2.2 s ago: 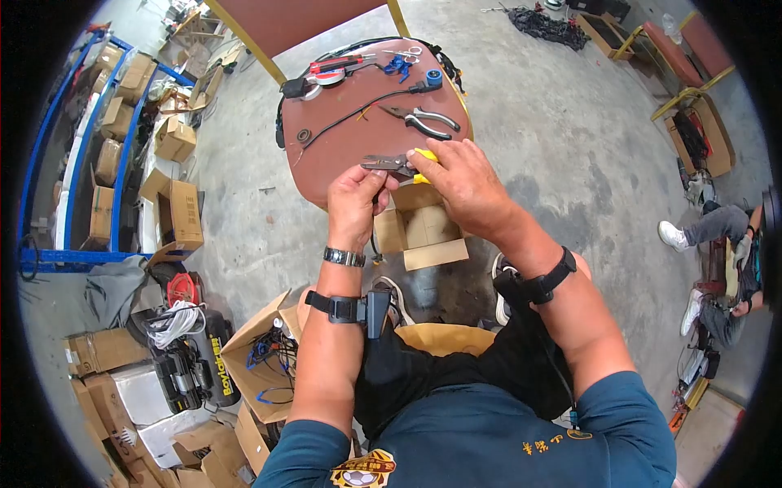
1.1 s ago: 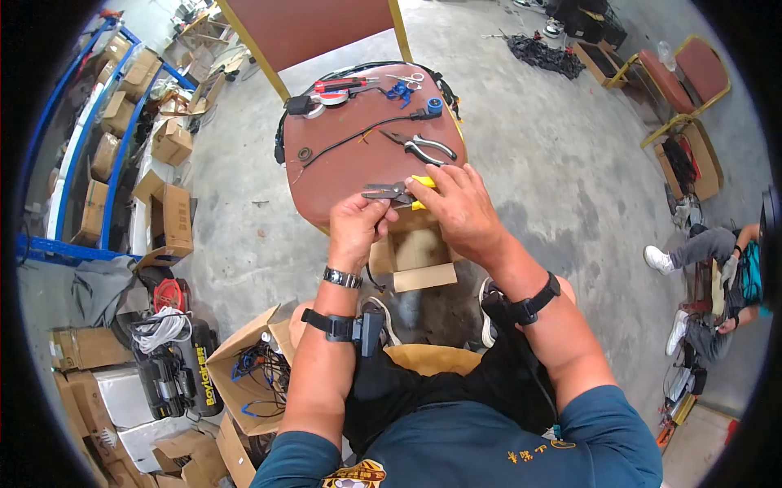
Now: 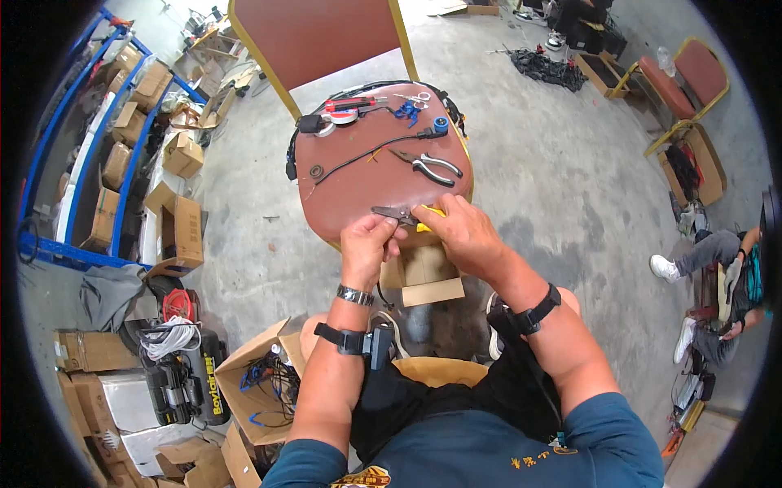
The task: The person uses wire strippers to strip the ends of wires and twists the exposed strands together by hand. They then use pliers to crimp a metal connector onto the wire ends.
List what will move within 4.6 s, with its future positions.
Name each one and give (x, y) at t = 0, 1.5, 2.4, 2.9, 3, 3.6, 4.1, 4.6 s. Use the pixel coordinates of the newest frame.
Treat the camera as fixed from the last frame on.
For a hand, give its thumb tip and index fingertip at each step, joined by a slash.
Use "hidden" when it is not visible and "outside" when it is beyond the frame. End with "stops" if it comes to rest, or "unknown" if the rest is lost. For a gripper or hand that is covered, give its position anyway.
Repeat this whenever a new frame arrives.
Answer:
short black cable with thin wire ends: (380, 281) (384, 268) (384, 271) (388, 265) (391, 267) (392, 277) stops
left hand: (392, 220)/(397, 224) (391, 225)/(396, 223) (389, 225)/(396, 223) (395, 230)/(375, 196) (399, 235)/(378, 198) (400, 237)/(394, 202) stops
right hand: (440, 228)/(421, 209) (431, 215)/(416, 194) (432, 215)/(417, 199) (441, 219)/(418, 205) (444, 224)/(421, 211) (450, 225)/(423, 210) (446, 221)/(420, 207) (445, 219)/(420, 206)

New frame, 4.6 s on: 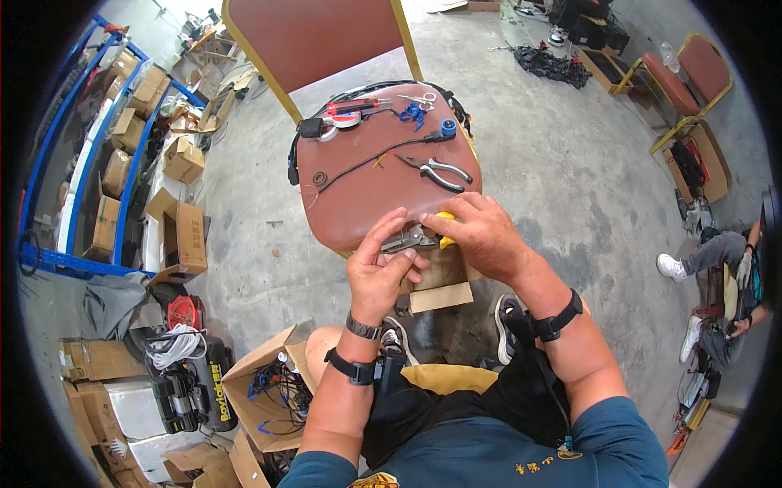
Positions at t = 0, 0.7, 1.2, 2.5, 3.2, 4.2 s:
left hand: (408, 255)/(402, 218) (409, 254)/(402, 218) (408, 252)/(402, 216) (411, 257)/(401, 219) (409, 246)/(404, 242) (401, 243)/(404, 239)
right hand: (457, 231)/(431, 218) (457, 232)/(432, 218) (459, 233)/(439, 218) (454, 246)/(447, 230) (451, 237)/(435, 218) (449, 230)/(431, 207)

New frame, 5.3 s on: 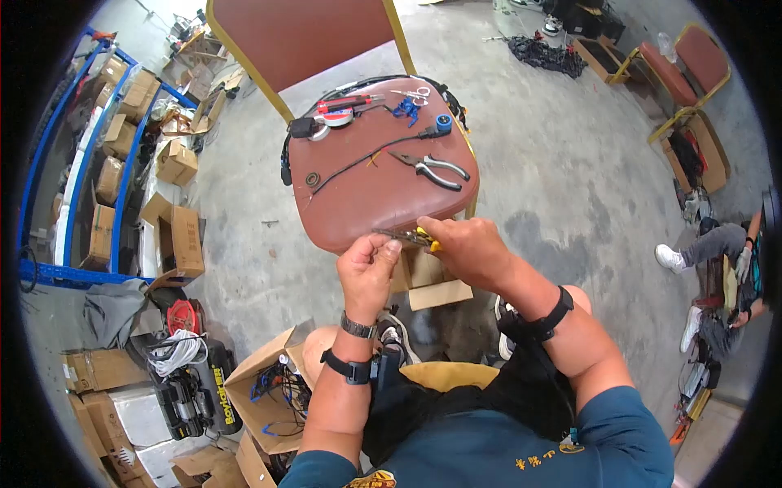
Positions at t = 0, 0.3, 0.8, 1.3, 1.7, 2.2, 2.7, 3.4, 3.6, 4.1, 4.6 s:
yellow-handled wire strippers: (418, 238) (417, 236) (416, 235) (416, 235) (414, 237) (415, 234) (399, 221) (392, 197) (391, 198) (392, 180) (396, 173)
short black cable with thin wire ends: (390, 283) (390, 289) (392, 288) (390, 289) (385, 295) (383, 294) (374, 281) (374, 225) (373, 228) (365, 250) (387, 235)
left hand: (395, 244)/(394, 248) (396, 245)/(395, 248) (400, 248)/(398, 244) (398, 247)/(396, 245) (392, 246)/(391, 248) (393, 237)/(391, 239) (380, 226)/(378, 228) (373, 203)/(373, 203) (370, 205)/(372, 205) (368, 204)/(369, 204) (390, 215)/(390, 210)
right hand: (436, 247)/(431, 226) (443, 235)/(431, 220) (440, 228)/(428, 206) (444, 228)/(430, 208) (444, 234)/(431, 215) (429, 249)/(417, 222) (415, 229)/(403, 213) (410, 206)/(400, 183) (410, 203)/(402, 184) (405, 184)/(399, 169) (404, 196)/(399, 190)

